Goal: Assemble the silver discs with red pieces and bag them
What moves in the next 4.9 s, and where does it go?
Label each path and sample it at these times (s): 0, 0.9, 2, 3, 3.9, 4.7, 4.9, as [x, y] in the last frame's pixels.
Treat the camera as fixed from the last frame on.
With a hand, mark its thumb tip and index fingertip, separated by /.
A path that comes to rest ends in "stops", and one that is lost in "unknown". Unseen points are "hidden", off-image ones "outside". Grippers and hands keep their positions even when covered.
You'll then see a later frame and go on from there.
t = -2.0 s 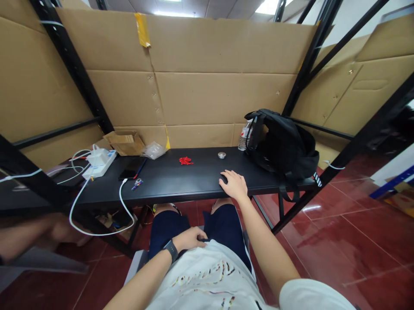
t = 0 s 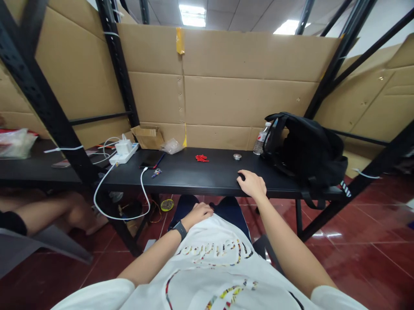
silver disc: [237, 156] [237, 156] [237, 155] [237, 156] [237, 156] [214, 147] [215, 146]
small red piece: hidden hidden hidden hidden [209, 156] [211, 148] [211, 148]
left hand: [213, 213]/[214, 219] [214, 219]/[217, 221] [209, 163]/[211, 160] [207, 163]/[208, 162] [209, 157]/[210, 157] [212, 148]/[213, 148] [213, 149]/[213, 149]
right hand: [240, 177]/[238, 173] [240, 177]/[239, 174] [236, 155]/[236, 152] [234, 161]/[236, 153] [236, 158]/[236, 156] [215, 148]/[216, 146] [215, 149]/[217, 147]

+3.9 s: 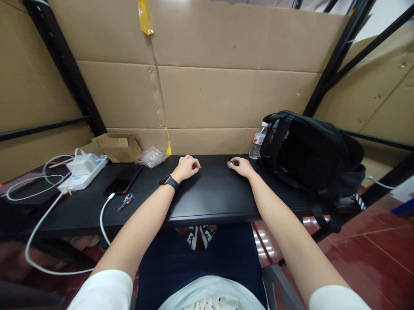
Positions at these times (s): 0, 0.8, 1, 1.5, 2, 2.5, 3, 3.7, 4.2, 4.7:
silver disc: [231, 164] [203, 156] [204, 156] [205, 154] [204, 154] [205, 156] [206, 159] [211, 167] [215, 173] [215, 173]
small red piece: [197, 166] [200, 156] [201, 156] [201, 155] [202, 155] [203, 156] [205, 159] [209, 166] [216, 171] [216, 171]
left hand: [198, 168]/[199, 169] [201, 157]/[202, 157] [202, 158]/[202, 158] [204, 155]/[205, 155] [204, 157]/[203, 157] [203, 158]/[203, 157] [204, 160]/[204, 160] [208, 172]/[208, 167] [192, 170]/[193, 168] [194, 168]/[195, 168]
right hand: [230, 166]/[230, 163] [204, 158]/[206, 154] [204, 161]/[206, 156] [205, 159]/[206, 153] [205, 159]/[206, 154] [204, 160]/[206, 157] [206, 159]/[206, 162] [210, 165]/[209, 167] [227, 164]/[226, 160] [231, 166]/[230, 162]

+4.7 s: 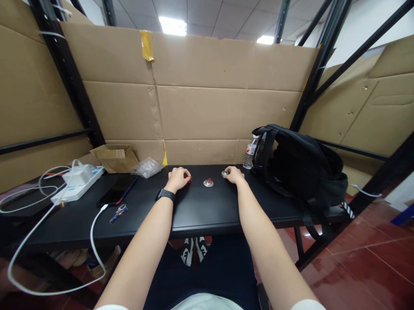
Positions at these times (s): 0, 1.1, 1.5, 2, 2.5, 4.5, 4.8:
silver disc: [224, 174] [199, 168] [199, 167] [199, 169] [198, 169] [198, 186] [198, 186]
small red piece: [190, 178] [196, 168] [196, 168] [196, 170] [196, 171] [201, 182] [201, 182]
left hand: [189, 178]/[190, 178] [198, 171]/[198, 170] [197, 169]/[198, 169] [197, 170]/[198, 169] [196, 171]/[199, 170] [191, 174]/[191, 168] [163, 169]/[159, 165]
right hand: [225, 176]/[225, 172] [199, 171]/[201, 165] [198, 173]/[201, 165] [198, 174]/[200, 167] [198, 173]/[199, 167] [204, 179]/[203, 178] [204, 179]/[203, 178]

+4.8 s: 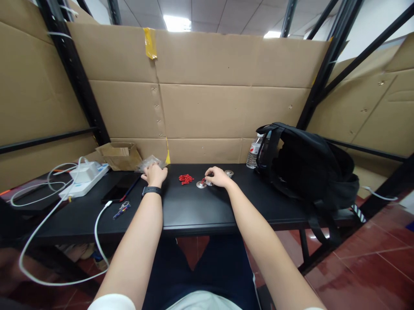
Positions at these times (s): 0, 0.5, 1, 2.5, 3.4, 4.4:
silver disc: [210, 183] [210, 183] [210, 182] [203, 172] [203, 172] hidden
silver disc: [201, 184] [201, 184] [202, 185] [201, 172] [201, 172] hidden
small red piece: hidden [214, 177] [212, 180] [205, 172] hidden hidden
small red piece: [203, 181] [203, 181] hidden [199, 172] hidden hidden
small clear plastic bag: [152, 162] [189, 157] [204, 167] [204, 167] hidden [204, 168]
left hand: [165, 168]/[162, 164] [192, 169]/[197, 164] [202, 183]/[205, 183] [201, 171]/[201, 171] [201, 172]/[202, 172] [190, 172]/[193, 168]
right hand: [206, 178]/[206, 177] [211, 183]/[210, 178] [213, 181]/[211, 182] [202, 169]/[204, 170] [202, 172]/[201, 166] [206, 167]/[205, 162]

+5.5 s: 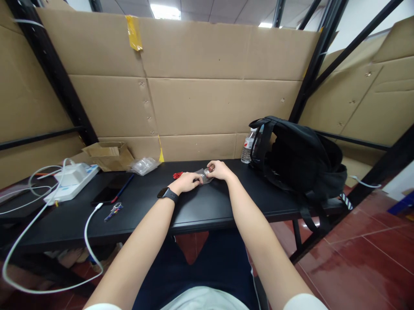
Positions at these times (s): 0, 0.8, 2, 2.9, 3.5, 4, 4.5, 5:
silver disc: [202, 178] hidden [203, 178] [202, 177] [201, 177] [201, 174] [197, 170] [193, 166]
small clear plastic bag: [204, 175] [201, 174] [203, 176] [200, 170] [201, 176] [200, 174] [196, 170] [192, 166]
left hand: [198, 183]/[203, 184] [197, 185]/[207, 184] [198, 187]/[207, 185] [194, 172]/[195, 172] [193, 180]/[199, 177] [198, 176]/[199, 173] [194, 170]/[193, 169] [186, 166]/[186, 165]
right hand: [208, 177]/[207, 169] [209, 182]/[209, 176] [204, 177]/[209, 169] [206, 172]/[207, 171] [208, 175]/[204, 174] [204, 171]/[204, 174] stops

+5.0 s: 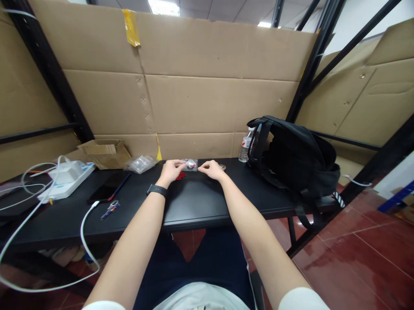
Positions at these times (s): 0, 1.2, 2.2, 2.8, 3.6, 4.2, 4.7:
silver disc: [191, 164] [168, 164] hidden hidden [170, 160] stops
silver disc: [191, 164] [168, 164] hidden hidden [170, 160] stops
small clear plastic bag: [190, 164] [167, 163] [169, 160] stops
small red piece: hidden hidden hidden [185, 168] [197, 174] stops
left hand: [184, 165]/[184, 163] [168, 173]/[171, 166] [179, 171]/[183, 170] [181, 167]/[183, 169] [197, 172]/[196, 174] [198, 178]/[196, 177] [198, 177]/[199, 175]
right hand: [199, 169]/[199, 171] [206, 165]/[204, 166] [220, 168]/[219, 165] stops

